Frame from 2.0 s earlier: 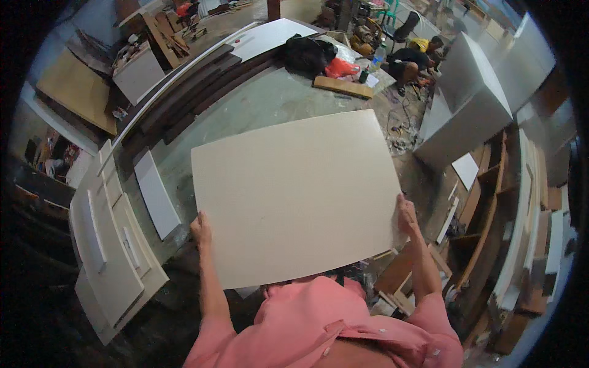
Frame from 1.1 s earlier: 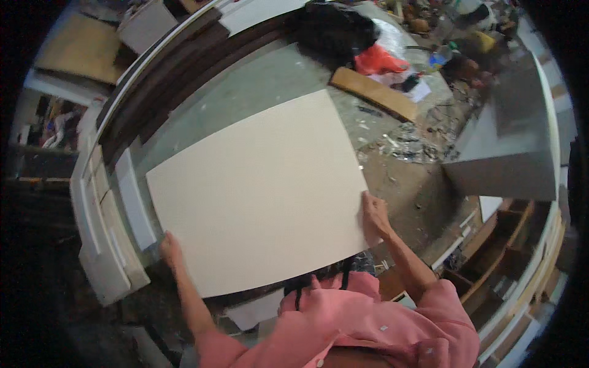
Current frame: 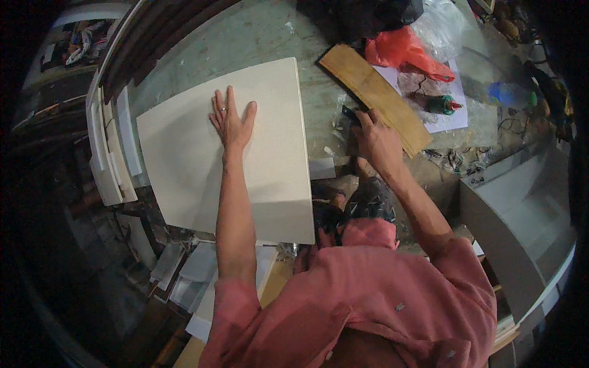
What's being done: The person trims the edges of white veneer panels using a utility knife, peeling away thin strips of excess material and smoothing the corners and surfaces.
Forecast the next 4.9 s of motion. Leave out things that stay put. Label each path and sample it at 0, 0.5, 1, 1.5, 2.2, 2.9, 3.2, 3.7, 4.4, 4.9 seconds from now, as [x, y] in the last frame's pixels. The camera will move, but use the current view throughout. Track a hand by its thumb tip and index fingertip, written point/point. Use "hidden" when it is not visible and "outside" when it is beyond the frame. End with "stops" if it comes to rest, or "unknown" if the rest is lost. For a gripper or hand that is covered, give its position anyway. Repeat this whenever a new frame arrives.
dark utility knife blade: [352, 115] [350, 106] [359, 114] [329, 85] [282, 46] [146, 112] [151, 119] [169, 109] [179, 102] [181, 104]
left hand: [252, 103]/[228, 87] [204, 169]/[188, 168] [188, 178]/[182, 179] [185, 180]/[186, 181] [300, 121]/[288, 109] [174, 151]/[161, 152] stops
right hand: [363, 130]/[361, 114] [361, 111]/[365, 104] [371, 123]/[375, 119] [372, 108]/[376, 107] [298, 45]/[301, 53] [150, 103]/[150, 103] [154, 112]/[153, 116] [174, 97]/[172, 101] [186, 89]/[183, 94] [193, 93]/[189, 97]

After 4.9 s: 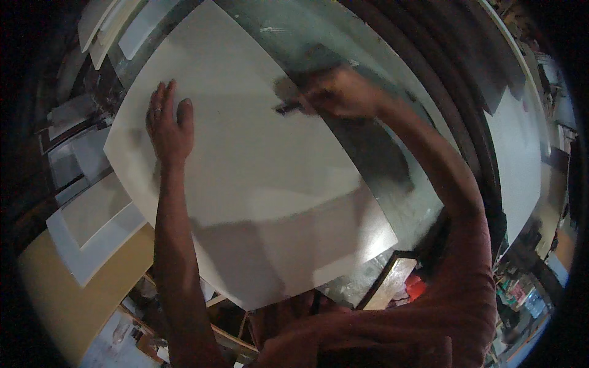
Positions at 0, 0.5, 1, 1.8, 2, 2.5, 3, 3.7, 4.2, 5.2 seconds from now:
large cream veneer panel: [239, 161] [243, 170] [243, 176] [242, 179] [244, 177] [241, 180] [241, 181] [239, 183] [235, 183] [242, 188]
dark utility knife blade: [288, 108] [333, 177] [328, 162] [348, 199] [352, 195] [346, 191] [356, 197] [364, 220] [374, 227] [452, 247]
left hand: [185, 103]/[172, 83] [182, 101]/[169, 83] [178, 97]/[169, 79] [177, 98]/[168, 80] [179, 95]/[170, 75] [175, 95]/[167, 77] [174, 98]/[167, 78] [168, 96]/[161, 78] [171, 94]/[162, 74] [379, 277]/[390, 255]
right hand: [306, 101]/[297, 98] [353, 175]/[344, 170] [350, 167]/[341, 163] [370, 195]/[358, 188] [372, 199]/[362, 189] [367, 204]/[357, 194] [371, 196]/[359, 190] [380, 222]/[370, 217] [389, 226]/[377, 221] [443, 260]/[449, 244]

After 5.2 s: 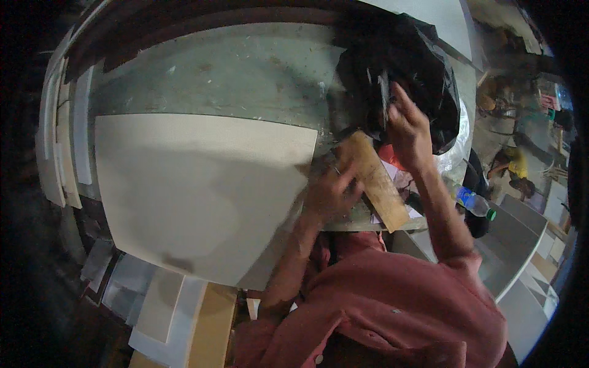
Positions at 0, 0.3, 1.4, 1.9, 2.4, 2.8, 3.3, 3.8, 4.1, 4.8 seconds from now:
dark utility knife blade: [385, 92] [322, 207] hidden hidden hidden hidden [276, 279] [319, 148] [321, 132] [403, 223]
left hand: [351, 178]/[343, 151] [323, 204]/[326, 184] [301, 273]/[312, 262] [300, 267]/[305, 258] [265, 317]/[272, 310] [203, 275]/[209, 273] [269, 265]/[281, 259] [309, 157]/[303, 120] [307, 152]/[304, 112] [353, 147]/[347, 113]
right hand: [386, 110]/[383, 92] [334, 229]/[329, 199] [310, 296]/[322, 267] [311, 289]/[319, 266] [246, 328]/[250, 323] [243, 346]/[253, 322] [280, 283]/[284, 270] [330, 164]/[329, 153] [332, 148]/[331, 138] [398, 231]/[400, 225]

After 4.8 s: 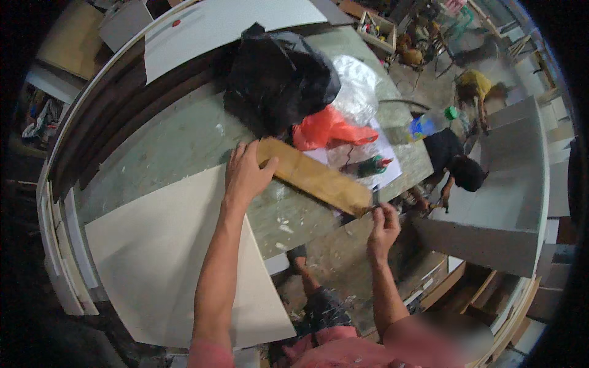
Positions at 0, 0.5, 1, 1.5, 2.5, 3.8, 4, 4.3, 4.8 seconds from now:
large cream veneer panel: [179, 267] [179, 267] [179, 267] [184, 264] [188, 256] [191, 258] [189, 259] [188, 256] [185, 254]
dark utility knife blade: [376, 199] [376, 181] [264, 133] [241, 156] [227, 160] [229, 181] [231, 188] [232, 195] [230, 196]
tan wooden sanding block: [315, 177] [312, 185] [313, 140] [331, 135] stops
left hand: [274, 160]/[254, 137] [257, 204]/[248, 194] [288, 184]/[270, 174] [196, 203]/[188, 190] [214, 167]/[214, 162] [217, 184]/[217, 177] [219, 189]/[219, 182] [219, 195]/[218, 191] [217, 198]/[216, 193]
right hand: [376, 210]/[375, 203] [387, 190]/[383, 182] [283, 138]/[277, 133] [257, 161]/[254, 157] [240, 155]/[236, 151] [244, 177]/[242, 173] [245, 182]/[242, 179] [247, 188]/[242, 184] [245, 194]/[245, 188]

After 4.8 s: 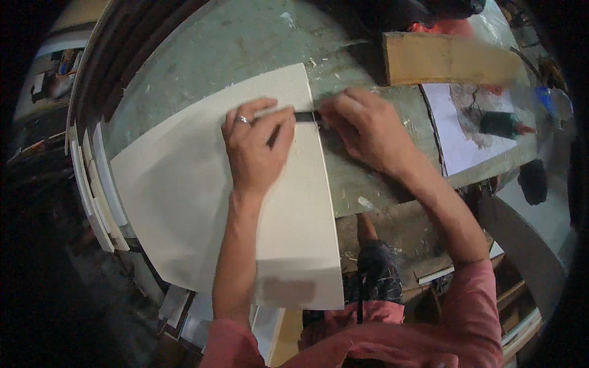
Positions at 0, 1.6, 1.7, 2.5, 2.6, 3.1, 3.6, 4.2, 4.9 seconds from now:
large cream veneer panel: [230, 191] [217, 185] [218, 186] [229, 196] [232, 201] [244, 216] [255, 223] [267, 234] [269, 233]
dark utility knife blade: [306, 116] [305, 87] [304, 80] [328, 224] [326, 222] [341, 248] [345, 266] [348, 241] [345, 265]
left hand: [285, 118]/[284, 109] [283, 89]/[284, 81] [282, 84]/[283, 76] [313, 222]/[312, 222] [311, 218]/[310, 217] [328, 243]/[327, 242] [333, 258]/[332, 257] [334, 244]/[333, 244] [330, 264]/[332, 257]
right hand: [331, 115]/[331, 106] [330, 88]/[329, 82] [328, 82]/[327, 76] [352, 231]/[346, 221] [352, 225]/[347, 217] [365, 252]/[358, 243] [367, 267]/[363, 262] [364, 257]/[364, 250] [363, 270]/[363, 266]

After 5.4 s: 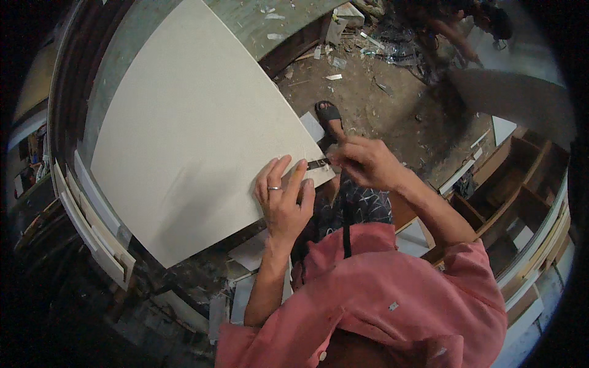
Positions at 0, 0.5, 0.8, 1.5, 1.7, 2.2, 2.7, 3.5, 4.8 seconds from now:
large cream veneer panel: [198, 140] [206, 136] [209, 138] [199, 144] [192, 139] [192, 137] [193, 129] [195, 123] [192, 124]
dark utility knife blade: [318, 164] [314, 150] [319, 153] [373, 146] [387, 143] [358, 138] [334, 141] [331, 140] [295, 165]
left hand: [304, 175]/[299, 157] [303, 165]/[303, 150] [307, 167]/[308, 155] [293, 175]/[282, 151] [269, 137]/[247, 111] [341, 229]/[345, 211] [171, 248]/[164, 246] [154, 237]/[157, 229] [156, 235]/[161, 226]
right hand: [338, 162]/[334, 154] [340, 157]/[334, 150] [342, 159]/[338, 155] [380, 156]/[377, 150] [390, 155]/[387, 147] [363, 148]/[361, 140] [343, 159]/[342, 145] [340, 156]/[340, 143] [303, 183]/[301, 171]

